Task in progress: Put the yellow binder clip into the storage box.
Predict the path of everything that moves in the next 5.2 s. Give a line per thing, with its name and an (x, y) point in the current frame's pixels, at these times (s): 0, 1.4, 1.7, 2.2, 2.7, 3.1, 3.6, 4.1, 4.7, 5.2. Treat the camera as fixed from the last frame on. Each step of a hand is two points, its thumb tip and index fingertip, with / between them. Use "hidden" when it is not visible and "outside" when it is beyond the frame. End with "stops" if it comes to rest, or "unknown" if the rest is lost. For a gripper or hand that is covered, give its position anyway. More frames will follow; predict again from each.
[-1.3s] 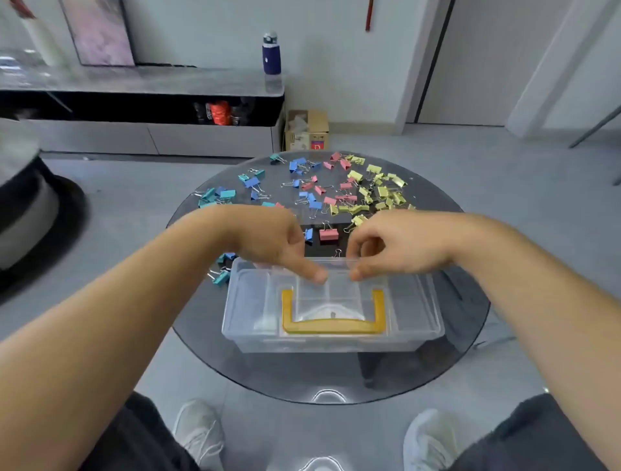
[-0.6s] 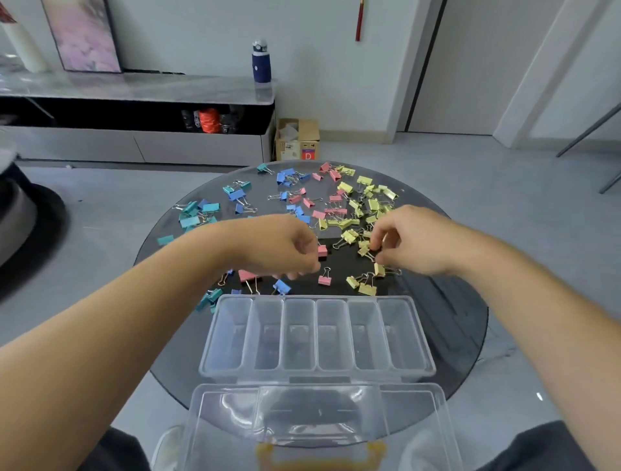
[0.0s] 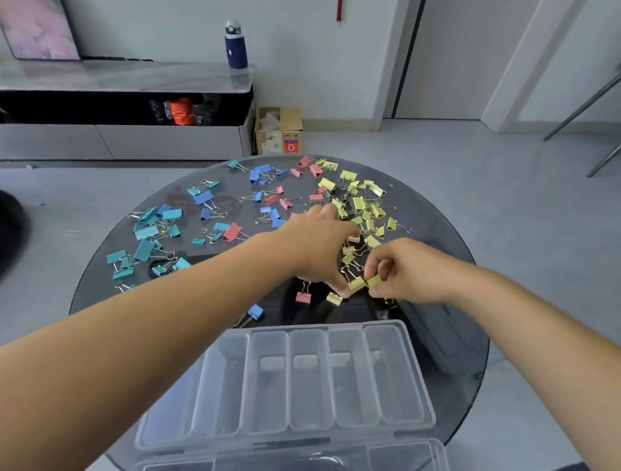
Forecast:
yellow binder clip: (375, 282) (359, 277) (362, 292) (369, 322) (378, 363) stops
yellow binder clip: (356, 285) (348, 286) (347, 280) (344, 268) (369, 349) (388, 411) (388, 411) (388, 411) (388, 411) hidden
yellow binder clip: hidden hidden hidden hidden hidden hidden (341, 253) (347, 259) (351, 266) (382, 335)
yellow binder clip: hidden hidden hidden hidden hidden (376, 242) (371, 258) (372, 275) (397, 280) (411, 341)
left hand: (351, 296)/(357, 235) (354, 300)/(346, 276) (328, 277)/(344, 273) (347, 282)/(350, 270) (398, 331)/(392, 331) (353, 262)/(355, 247) (343, 257)/(338, 243) (341, 260)/(341, 254) (360, 256)/(360, 248) (371, 343)/(377, 339)
right hand: (367, 294)/(368, 282) (353, 292)/(356, 278) (360, 285)/(365, 280) (369, 300)/(379, 284) (392, 296)/(404, 308) (364, 258)/(370, 239) (351, 269)/(365, 257) (373, 284)/(373, 277) (394, 285)/(386, 278) (397, 372)/(399, 331)

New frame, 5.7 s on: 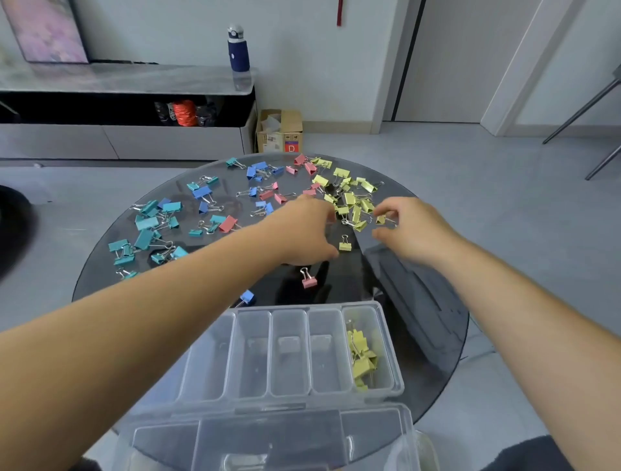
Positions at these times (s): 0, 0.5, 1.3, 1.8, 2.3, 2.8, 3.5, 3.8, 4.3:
bunch of yellow binder clips: hidden hidden (325, 264) (343, 268) (341, 242) (347, 254) (353, 289) (362, 354) (362, 354)
bunch of yellow binder clips: hidden (365, 233) (352, 249) (361, 248) (369, 241) (391, 267) (365, 305) hidden hidden
left hand: (340, 251)/(333, 222) (343, 244)/(340, 239) (347, 254)/(344, 240) (353, 274)/(345, 253) (336, 251)/(339, 247) (353, 266)/(355, 272) (346, 306)/(354, 312) (318, 286)/(341, 297) (312, 236)/(313, 218)
right hand: (374, 229)/(371, 216) (343, 243)/(352, 224) (345, 260)/(349, 242) (363, 262)/(360, 243) (372, 252)/(368, 239) (389, 273)/(393, 252) (351, 308)/(364, 301) (338, 309)/(356, 304) (361, 230)/(360, 224)

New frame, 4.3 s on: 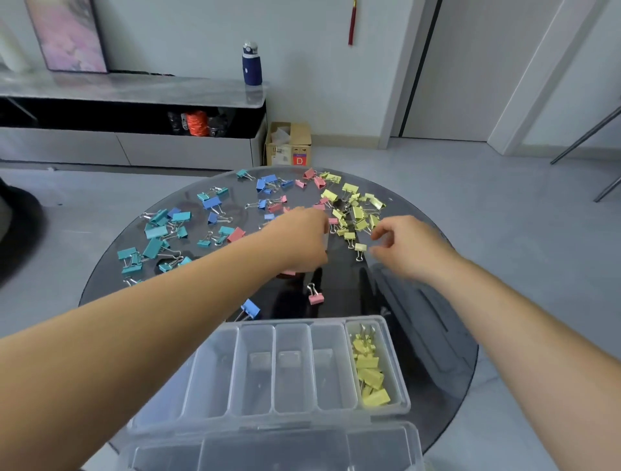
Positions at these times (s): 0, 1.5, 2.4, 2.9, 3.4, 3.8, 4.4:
yellow binder clip: hidden (371, 267) (370, 278) (373, 357) hidden hidden hidden
yellow binder clip: hidden (336, 269) hidden hidden (373, 338) (370, 335) hidden
left hand: (320, 251)/(322, 234) (348, 249)/(351, 228) (342, 270)/(338, 269) (356, 277)/(353, 274) (402, 364)/(387, 332) (373, 328)/(377, 320) (367, 259)/(372, 253)
right hand: (370, 248)/(369, 241) (366, 273)/(367, 264) (366, 285)/(375, 276) (359, 332)/(373, 333) (395, 271)/(399, 281) (383, 231)/(378, 232) (380, 227)/(376, 220)

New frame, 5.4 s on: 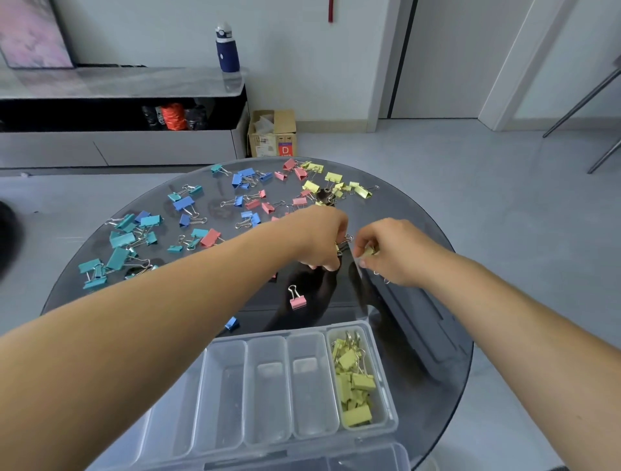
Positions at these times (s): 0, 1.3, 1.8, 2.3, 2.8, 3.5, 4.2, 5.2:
bunch of yellow binder clips: (339, 250) (299, 345) (306, 379) stops
yellow binder clip: (370, 252) (322, 407) (308, 419) (308, 419) hidden hidden hidden hidden
bunch of yellow binder clips: hidden hidden hidden (357, 188) (360, 186) (353, 233) (364, 250) (321, 349)
bunch of yellow binder clips: hidden hidden hidden (309, 184) (315, 200) (321, 221) (336, 235) (295, 330)
left hand: (331, 262)/(338, 240) (311, 370)/(305, 353) (267, 315)/(295, 320) (297, 210)/(311, 200) (332, 205)/(331, 196) (325, 237)/(339, 199) (337, 235)/(355, 226) (299, 351)/(312, 338)
right hand: (360, 257)/(355, 260) (300, 343)/(297, 349) (295, 366)/(290, 360) (324, 241)/(323, 236) (370, 192)/(364, 179) (351, 241)/(345, 230) (373, 259)/(357, 248) (329, 372)/(317, 337)

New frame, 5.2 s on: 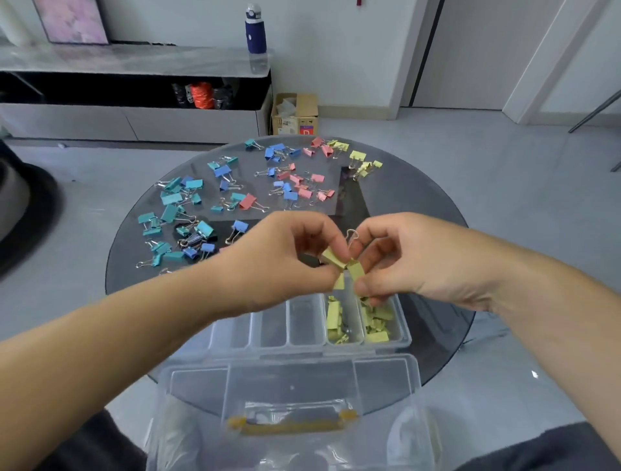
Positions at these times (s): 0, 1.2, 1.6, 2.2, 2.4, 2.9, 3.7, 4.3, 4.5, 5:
bunch of yellow binder clips: (356, 271) (341, 278) (345, 277) (351, 326) (339, 320) hidden hidden hidden hidden hidden
bunch of yellow binder clips: (334, 260) (333, 295) (333, 307) (332, 307) hidden hidden hidden hidden hidden hidden
yellow binder clip: (357, 155) (357, 155) (357, 155) (357, 155) (357, 155) (357, 155) (357, 155) (364, 194) (364, 208) (354, 192)
bunch of small yellow binder clips: (367, 167) (367, 167) (367, 167) (367, 167) (367, 167) (367, 167) (363, 171) (380, 203) (382, 220) (378, 221)
left hand: (334, 280)/(347, 267) (330, 280)/(344, 271) (349, 295)/(337, 286) (332, 258)/(340, 257) (327, 263)/(341, 263) (329, 262)/(343, 263) (338, 158)/(363, 136) (353, 192)/(373, 188) (356, 208)/(368, 203) (347, 200)/(351, 188)
right hand: (357, 297)/(349, 270) (340, 290)/(338, 277) (342, 286)/(339, 270) (345, 294)/(347, 305) (345, 291)/(341, 299) (340, 316)/(344, 318) (363, 180)/(358, 163) (372, 207)/(368, 201) (375, 227)/(373, 218) (378, 222)/(381, 221)

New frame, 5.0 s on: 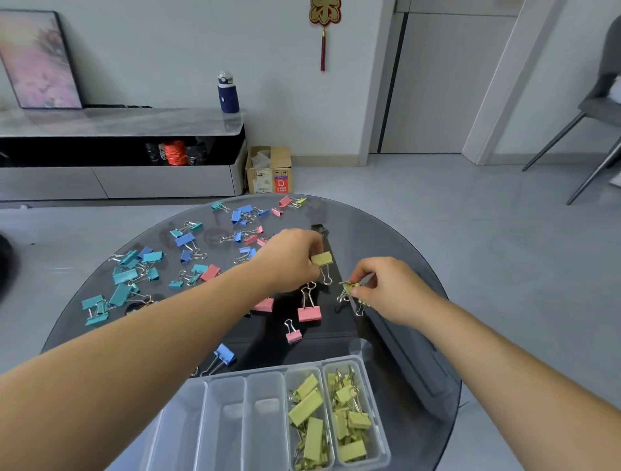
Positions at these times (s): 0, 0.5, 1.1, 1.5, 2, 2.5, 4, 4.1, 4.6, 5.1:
yellow binder clip: (322, 258) (298, 264) (276, 370) (267, 356) (265, 347) (298, 372) (304, 410) (304, 410) (304, 410) hidden
bunch of small yellow binder clips: (349, 288) (340, 298) (313, 422) (299, 440) (300, 440) (301, 440) hidden hidden hidden hidden
yellow binder clip: hidden (277, 270) hidden hidden hidden (276, 378) (265, 338) (266, 339) (296, 366) (301, 421)
left hand: (315, 267)/(320, 254) (291, 272)/(287, 264) (305, 390)/(288, 359) (291, 367)/(275, 355) (287, 361)/(272, 346) (306, 386)/(305, 367) (280, 339)/(277, 328) (281, 342)/(278, 331) (301, 377)/(280, 321) (284, 328)/(282, 340)
right hand: (349, 289)/(351, 289) (336, 304)/(340, 301) (311, 433)/(302, 418) (298, 457)/(292, 426) (285, 467)/(297, 442) (300, 365)/(297, 349) (295, 387)/(303, 388) (299, 387)/(307, 391) (301, 388)/(283, 354) (308, 413)/(286, 423)

